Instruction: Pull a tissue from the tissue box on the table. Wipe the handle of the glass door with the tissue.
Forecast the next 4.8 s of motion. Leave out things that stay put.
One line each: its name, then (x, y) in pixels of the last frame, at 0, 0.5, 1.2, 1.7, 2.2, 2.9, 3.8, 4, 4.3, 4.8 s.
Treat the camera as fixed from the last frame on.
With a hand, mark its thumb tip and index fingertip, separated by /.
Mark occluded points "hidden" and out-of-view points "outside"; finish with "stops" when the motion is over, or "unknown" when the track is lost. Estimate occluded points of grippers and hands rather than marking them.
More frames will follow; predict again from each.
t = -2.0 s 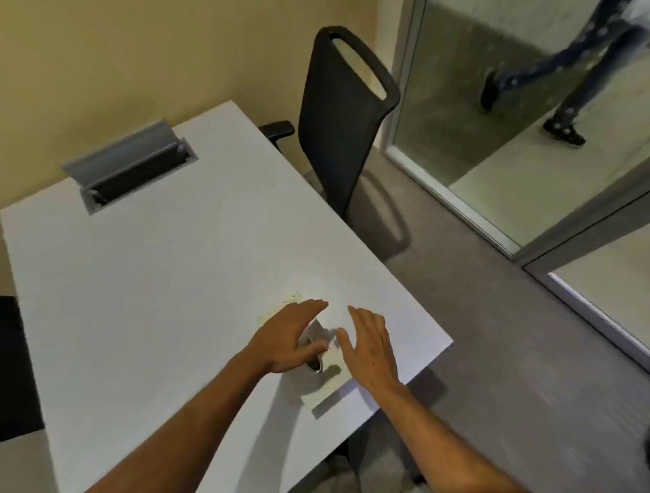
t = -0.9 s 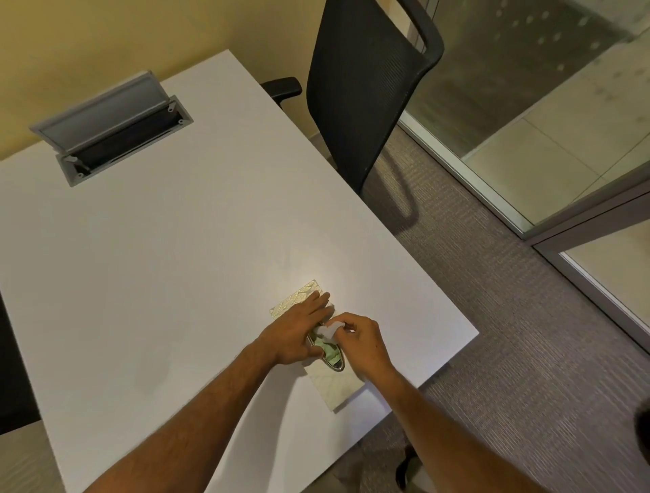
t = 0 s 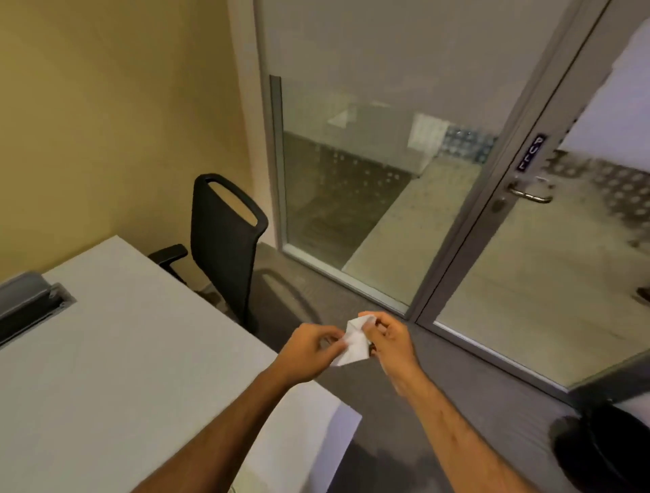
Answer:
white paper tissue: (354, 341) (578, 252) (573, 191) (551, 183) (580, 167) (557, 190) (532, 186) (531, 186) (527, 172) (527, 178)
left hand: (349, 343)/(348, 344) (551, 243)/(560, 248) (551, 200)/(563, 191) (541, 187)/(550, 181) (559, 150)/(574, 148) (558, 142)/(572, 145) (554, 144)/(570, 146) (555, 144)/(569, 146) (556, 145)/(565, 149) (558, 145)/(565, 149)
right hand: (366, 324)/(357, 321) (576, 257)/(575, 257) (567, 199)/(561, 199) (547, 196)/(550, 192) (581, 182)/(578, 177) (567, 203)/(554, 191) (543, 210)/(536, 198) (539, 208)/(535, 198) (516, 200)/(518, 187) (532, 199)/(523, 187)

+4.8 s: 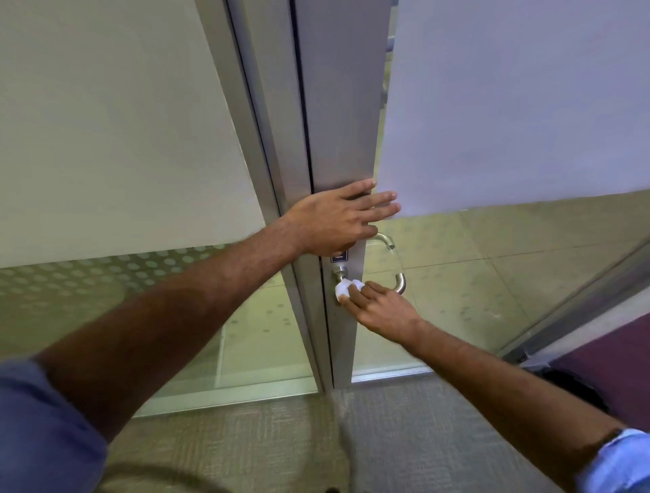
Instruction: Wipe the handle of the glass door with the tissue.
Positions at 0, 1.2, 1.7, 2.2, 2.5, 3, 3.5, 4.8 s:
white paper tissue: (347, 290) (394, 282) (398, 286) (359, 299) (338, 294) (343, 298) (337, 281) (330, 273)
right hand: (372, 306)/(350, 292) (402, 274)/(397, 279) (403, 287)/(392, 284) (356, 307)/(357, 291) (333, 295)/(330, 284) (339, 300)/(332, 290) (344, 280)/(335, 271) (344, 298)/(333, 286)

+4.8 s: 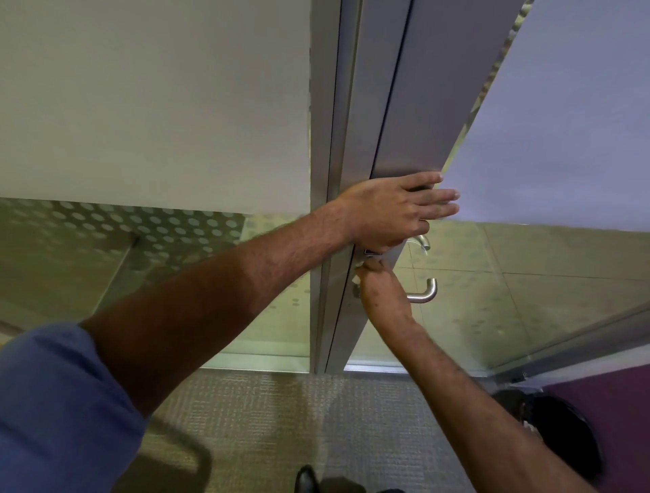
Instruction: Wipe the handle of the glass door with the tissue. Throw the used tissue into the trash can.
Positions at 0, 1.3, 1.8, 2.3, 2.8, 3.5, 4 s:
white paper tissue: (361, 264) (434, 284) (404, 316) (550, 299) outside outside (590, 454)
left hand: (405, 226)/(412, 219) (408, 229)/(414, 215) (408, 231)/(417, 215) (521, 279)/(553, 212) outside outside (585, 446)/(592, 421)
right hand: (370, 293)/(361, 278) (433, 292)/(425, 290) (401, 326)/(403, 317) (549, 296)/(556, 279) outside outside (595, 459)/(591, 458)

